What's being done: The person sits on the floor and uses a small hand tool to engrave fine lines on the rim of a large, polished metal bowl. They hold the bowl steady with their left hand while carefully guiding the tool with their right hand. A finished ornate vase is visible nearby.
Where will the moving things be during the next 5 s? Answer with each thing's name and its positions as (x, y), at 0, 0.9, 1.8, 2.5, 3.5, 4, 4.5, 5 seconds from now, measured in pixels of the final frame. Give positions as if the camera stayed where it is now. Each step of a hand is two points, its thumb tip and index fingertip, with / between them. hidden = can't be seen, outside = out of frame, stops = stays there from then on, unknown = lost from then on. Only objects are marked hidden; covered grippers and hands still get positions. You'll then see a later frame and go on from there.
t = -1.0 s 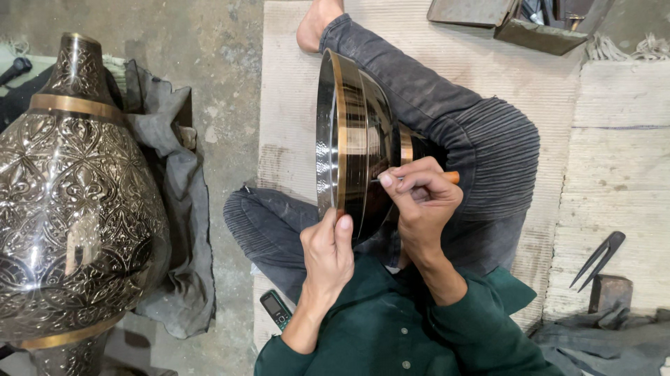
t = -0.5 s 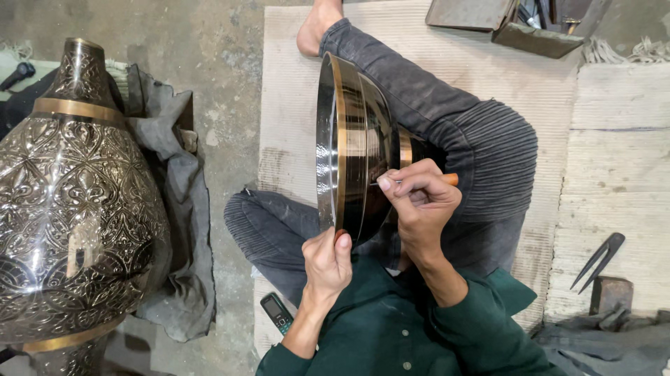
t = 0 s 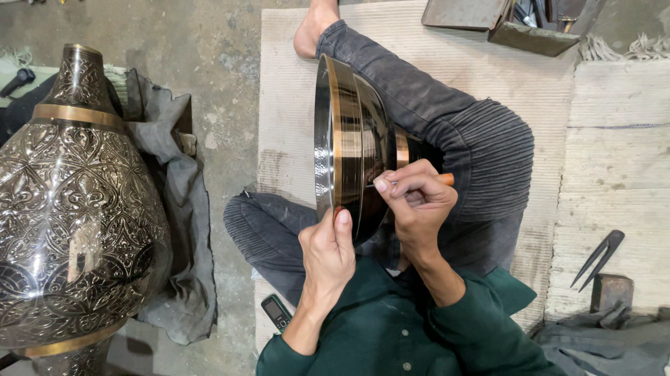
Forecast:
left hand: (344, 210)/(346, 224) (344, 224)/(342, 236) (344, 232)/(342, 240) (347, 219)/(346, 229) (345, 214)/(345, 228) (345, 231)/(341, 239) (346, 208)/(346, 224) (345, 234)/(339, 245)

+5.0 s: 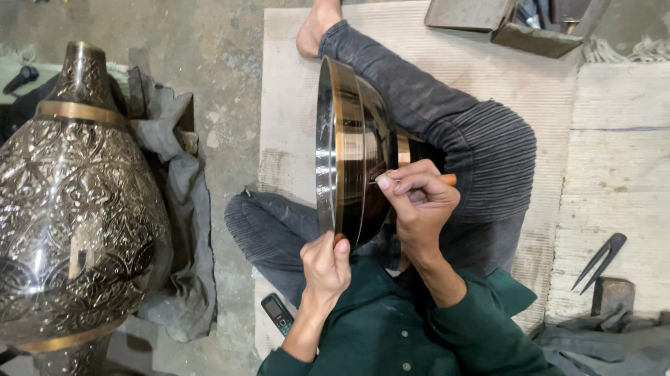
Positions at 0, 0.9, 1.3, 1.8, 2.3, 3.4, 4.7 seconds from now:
left hand: (346, 235)/(340, 246) (346, 221)/(345, 232) (347, 236)/(343, 244) (347, 215)/(346, 230) (348, 236)/(343, 241) stops

